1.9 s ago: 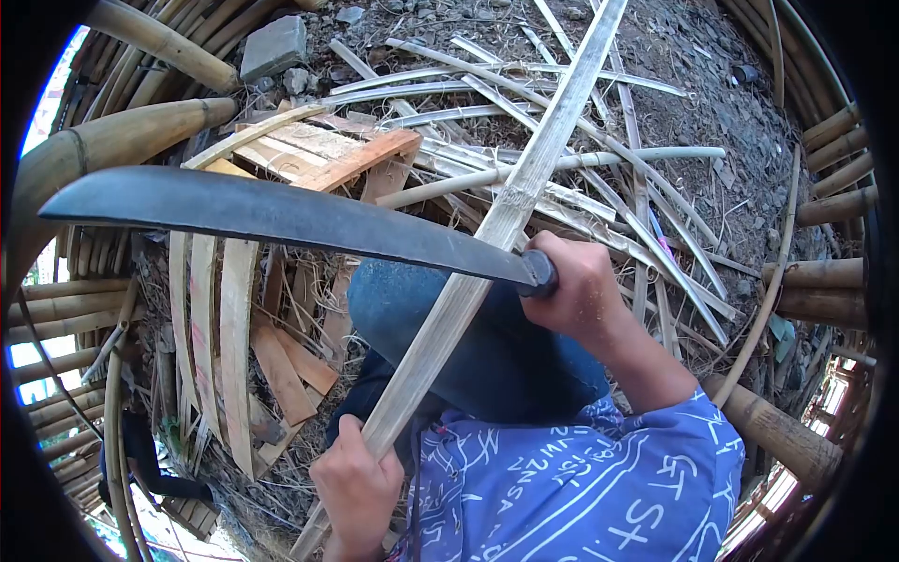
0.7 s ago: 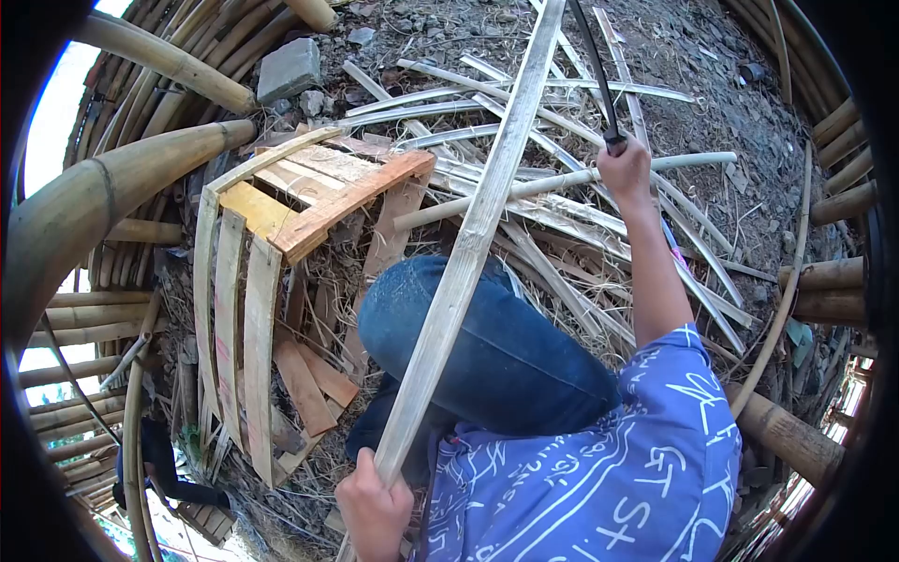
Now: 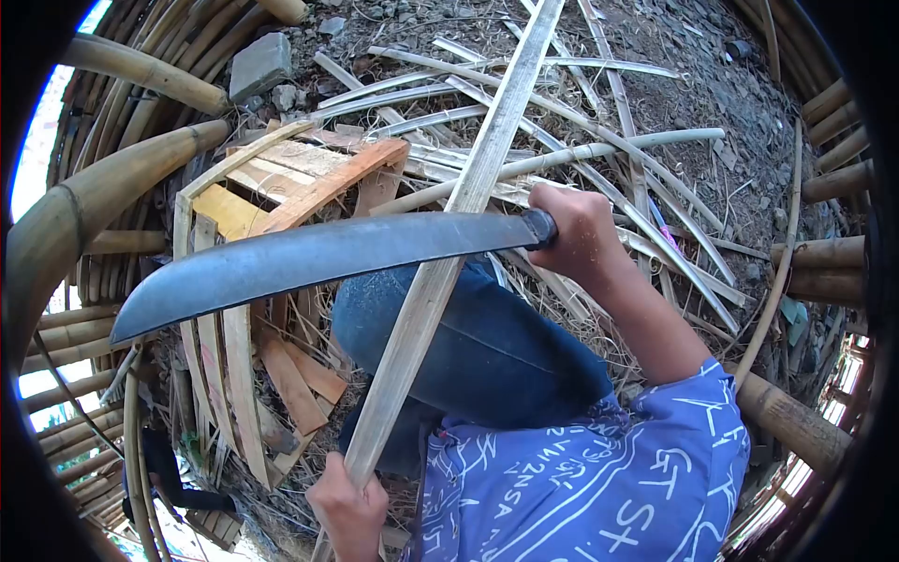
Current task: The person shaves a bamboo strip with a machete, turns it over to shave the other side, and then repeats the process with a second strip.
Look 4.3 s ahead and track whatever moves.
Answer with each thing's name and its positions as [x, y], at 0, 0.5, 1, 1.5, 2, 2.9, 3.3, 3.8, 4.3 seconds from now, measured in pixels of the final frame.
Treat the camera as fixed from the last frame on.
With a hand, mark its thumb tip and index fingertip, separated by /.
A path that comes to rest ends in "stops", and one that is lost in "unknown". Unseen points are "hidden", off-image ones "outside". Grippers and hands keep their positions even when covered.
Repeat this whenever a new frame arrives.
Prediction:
dark-bladed machete: [358, 246] [351, 146] [548, 42] [508, 75] [367, 168] [468, 40] [475, 52] [513, 42] [558, 100]
long flat bamboo strip: [448, 253] [392, 257] [373, 242] [389, 247] [393, 259] [359, 261] [347, 271] [420, 266] [411, 244]
left hand: [365, 469]/[347, 461] [349, 486]/[338, 486] [340, 508]/[324, 489] [353, 502]/[335, 497] [349, 524]/[318, 508] [324, 524]/[306, 514] [322, 529]/[303, 517] [322, 537]/[303, 522] [334, 524]/[304, 510]
right hand: [530, 231]/[540, 207] [509, 134]/[510, 129] [586, 96]/[590, 92] [550, 182]/[554, 181] [524, 180]/[531, 159] [547, 92]/[552, 89] [567, 103]/[568, 98] [570, 95]/[573, 93] [577, 194]/[582, 195]

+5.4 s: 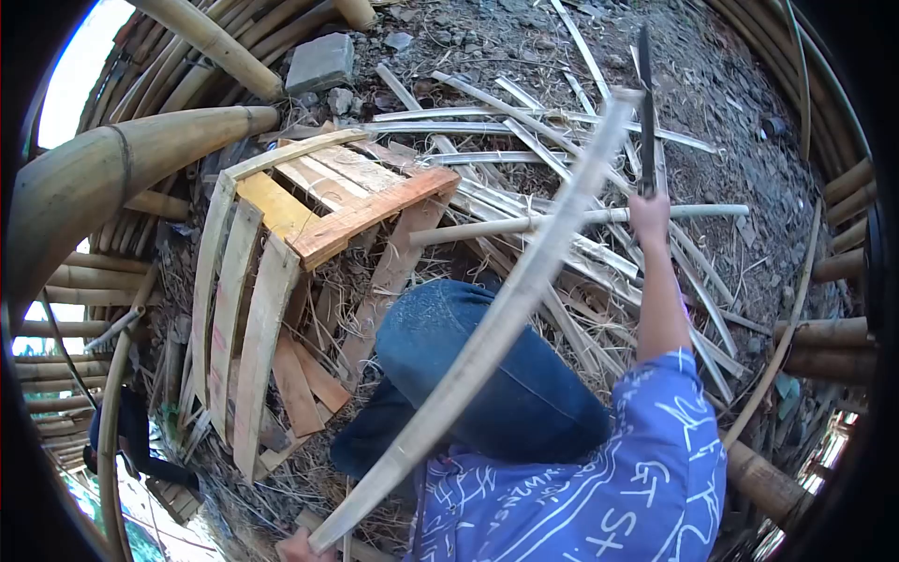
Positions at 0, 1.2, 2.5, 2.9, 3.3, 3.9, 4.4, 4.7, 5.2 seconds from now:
dark-bladed machete: [648, 126] [468, 132] [483, 98] [561, 78] [538, 79] [595, 112] [637, 185] [614, 137] [418, 161]
long flat bamboo strip: [513, 309] [463, 288] [463, 299] [475, 302] [448, 303] [443, 297] [456, 283] [459, 293] [496, 329]
left hand: [325, 533]/[307, 525] [387, 468]/[348, 472] [403, 494]/[362, 499] [370, 530]/[334, 531] [339, 541]/[309, 525] [332, 551]/[299, 530] [341, 525]/[318, 506] [384, 487]/[345, 492] [416, 466]/[379, 483]
right hand: [631, 191]/[635, 198] [561, 285]/[569, 273] [573, 158]/[576, 155] [598, 135]/[607, 135] [603, 128]/[608, 127] [620, 155]/[626, 155] [600, 257]/[604, 260] [594, 262]/[601, 264] [575, 276]/[573, 258]

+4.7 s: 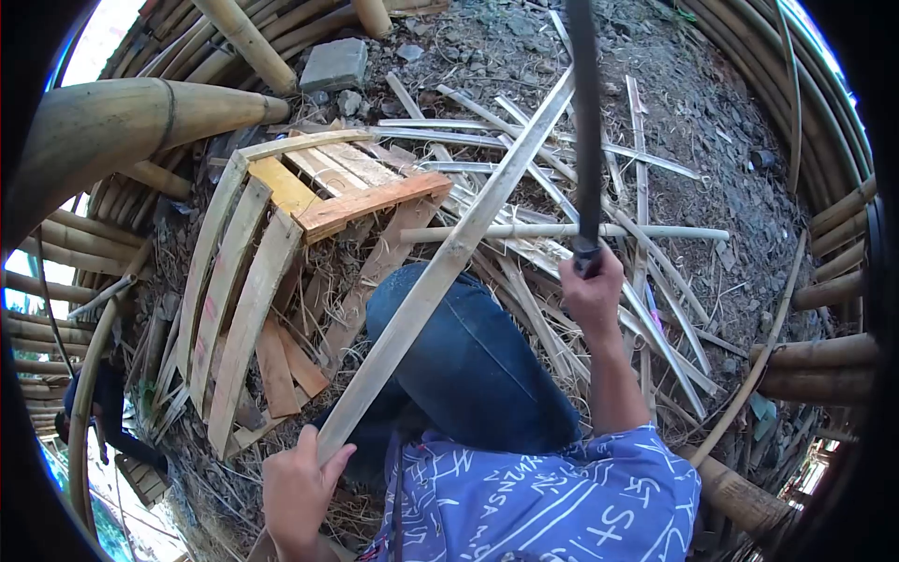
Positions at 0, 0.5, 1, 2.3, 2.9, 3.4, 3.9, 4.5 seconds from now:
dark-bladed machete: [589, 148] [419, 154] [408, 195] [634, 163] [509, 174] [525, 150] [573, 142] [626, 188]
long flat bamboo strip: [442, 271] [473, 300] [459, 314] [513, 319] [486, 315] [489, 316] [502, 327] [378, 278]
left hand: [357, 448]/[319, 450] [391, 424]/[354, 437] [392, 433]/[361, 444] [377, 465]/[354, 458] [376, 476]/[351, 472] [372, 487]/[353, 483] [362, 505]/[335, 509] [285, 467]/[278, 465]
right hand: [565, 255]/[572, 258] [546, 264]/[546, 248] [535, 250]/[541, 240] [611, 257]/[619, 259] [583, 248]/[586, 246] [588, 212]/[590, 209] [592, 188]/[601, 185] [608, 263]/[613, 270]

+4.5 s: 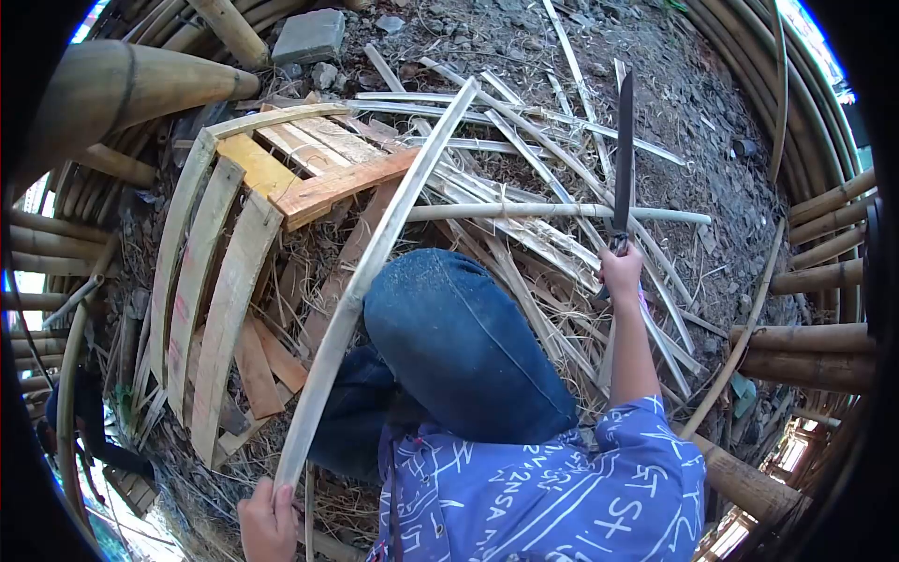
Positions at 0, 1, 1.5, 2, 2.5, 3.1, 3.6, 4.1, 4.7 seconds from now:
dark-bladed machete: [624, 171] [398, 206] [377, 221] [550, 156] [567, 185] [595, 155] [475, 189] [551, 120] [637, 164]
long flat bamboo strip: [369, 267] [470, 295] [472, 312] [478, 298] [498, 293] [500, 315] [498, 313] [485, 330] [409, 444]
left hand: [287, 488]/[277, 483] [356, 487]/[351, 508] [382, 497]/[368, 501] [367, 497]/[355, 501] [340, 503]/[337, 522] [338, 529]/[335, 535] [328, 526]/[324, 522] [330, 536]/[326, 532] [330, 524]/[313, 527]
right hand: [603, 246]/[608, 253] [526, 314]/[538, 296] [529, 283]/[536, 268] [594, 225]/[597, 222] [593, 248]/[598, 242] [617, 193]/[619, 189] [590, 255]/[597, 250] [585, 206]/[586, 203] [601, 208]/[605, 208]

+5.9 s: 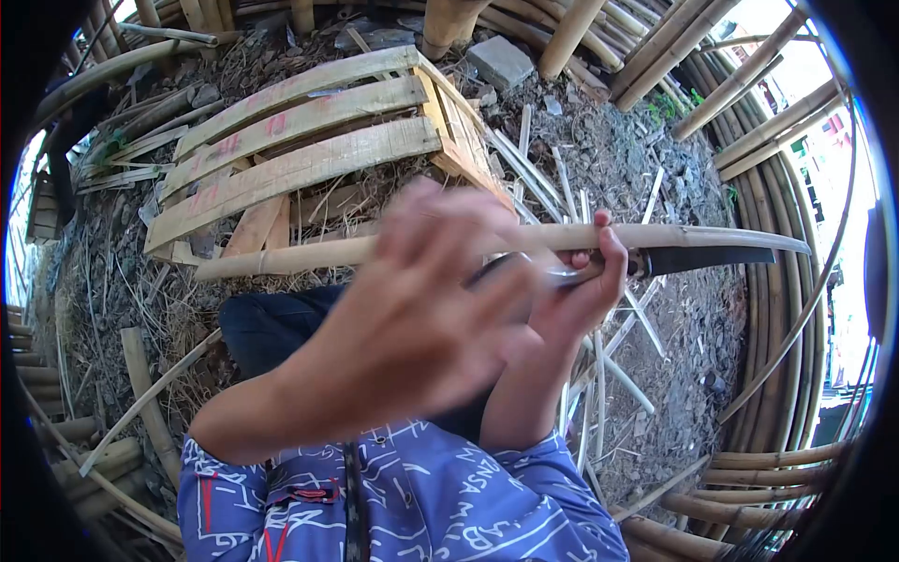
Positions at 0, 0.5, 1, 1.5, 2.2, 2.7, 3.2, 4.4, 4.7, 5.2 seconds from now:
dark-bladed machete: [667, 261] [643, 265] [598, 270] [640, 276] [649, 276] [699, 318] [620, 251] [670, 269] [656, 260] [636, 246]
long flat bamboo strip: [548, 237] [443, 256] [413, 273] [512, 247] [522, 262] [563, 299] [567, 276] [578, 284] [574, 288] [568, 280]
left hand: [531, 334]/[543, 274] [539, 431]/[539, 414] [496, 426]/[491, 410] [496, 457]/[493, 435] [362, 298]/[326, 308] [444, 304]/[411, 325] [477, 313]/[438, 302] [435, 301]/[437, 287] [430, 294]/[436, 278] [424, 288]/[432, 274]
right hand: [614, 227]/[600, 210] [612, 239]/[597, 220] [606, 238]/[591, 218] [628, 249]/[615, 234] [634, 256]/[622, 241] [627, 323]/[639, 329] [565, 338]/[574, 338] [610, 325]/[611, 338] [606, 332]/[610, 346] [594, 328]/[597, 338]

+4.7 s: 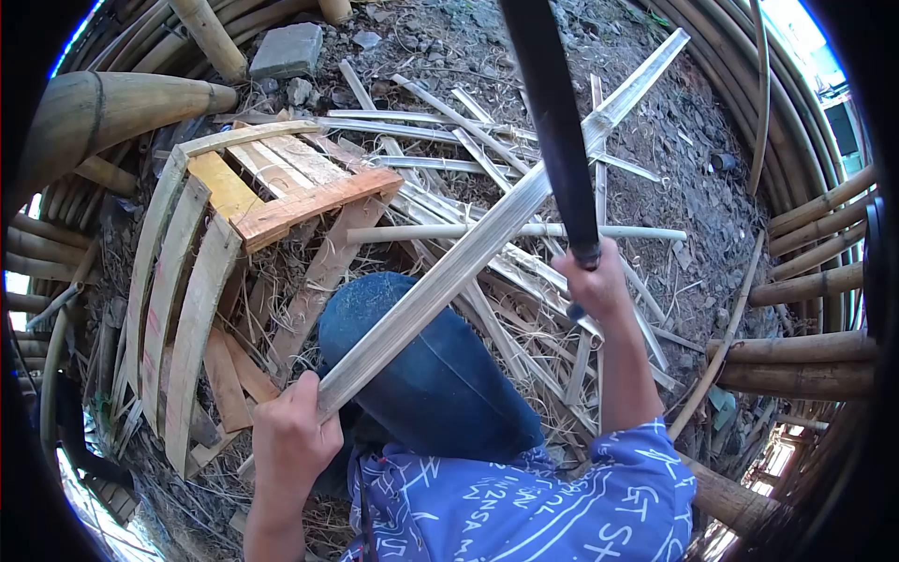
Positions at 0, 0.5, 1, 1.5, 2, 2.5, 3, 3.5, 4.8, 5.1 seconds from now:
dark-bladed machete: [558, 126] [517, 133] [535, 139] [506, 140] [380, 179] [432, 171] [496, 156] [507, 152] [451, 189] [433, 195]
long flat bamboo strip: [471, 253] [461, 246] [456, 244] [446, 247] [435, 252] [421, 251] [421, 258] [420, 263] [403, 269] [404, 268]
left hand: [323, 400]/[312, 388] [314, 400]/[306, 386] [315, 404]/[305, 390] [315, 399]/[304, 387] [318, 398]/[306, 378] [328, 398]/[315, 380] [336, 397]/[321, 392] [336, 389]/[322, 385] [334, 380]/[317, 372] [333, 379]/[318, 372]
right hand: [557, 257]/[571, 270] [536, 266]/[548, 276] [517, 269]/[531, 276] [521, 263]/[528, 272] [491, 293]/[503, 297] [489, 284]/[495, 284] [492, 267]/[489, 253] [507, 257]/[502, 247] [483, 286]/[477, 271] [479, 294]/[476, 276]

